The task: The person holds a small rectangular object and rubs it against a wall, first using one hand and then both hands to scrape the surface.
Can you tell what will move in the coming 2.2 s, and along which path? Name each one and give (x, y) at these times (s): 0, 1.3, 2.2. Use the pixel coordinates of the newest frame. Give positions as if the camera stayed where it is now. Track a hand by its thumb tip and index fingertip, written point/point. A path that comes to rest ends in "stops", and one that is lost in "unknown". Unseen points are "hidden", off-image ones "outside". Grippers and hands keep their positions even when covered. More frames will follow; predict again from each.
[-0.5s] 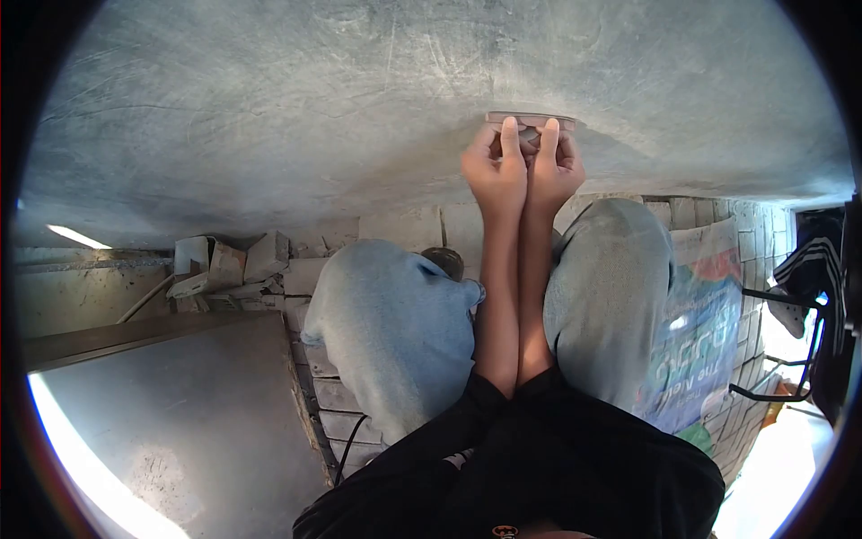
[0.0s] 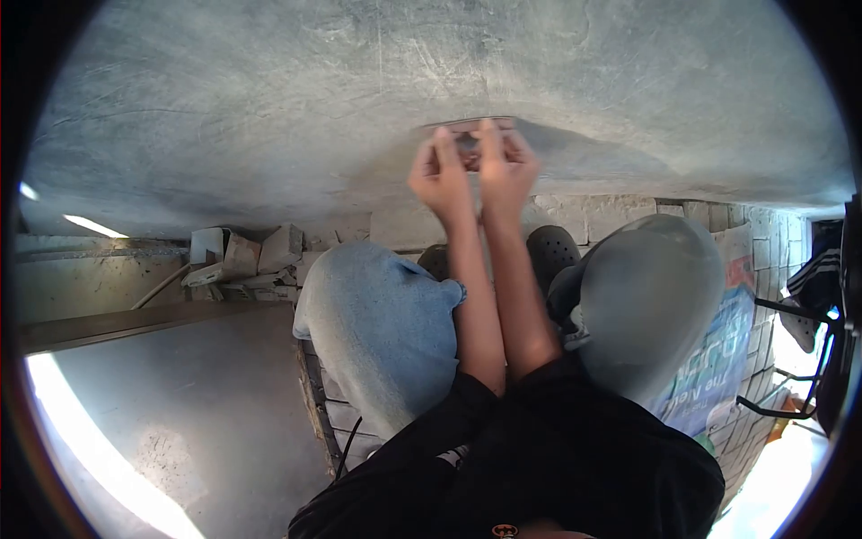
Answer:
small reddish-brown rectangular sanding block: (467, 127) (512, 128) (493, 132)
left hand: (438, 130)/(458, 136) (492, 129)/(503, 138) (473, 134)/(483, 141)
right hand: (487, 124)/(475, 138) (533, 124)/(519, 137) (511, 128)/(497, 137)

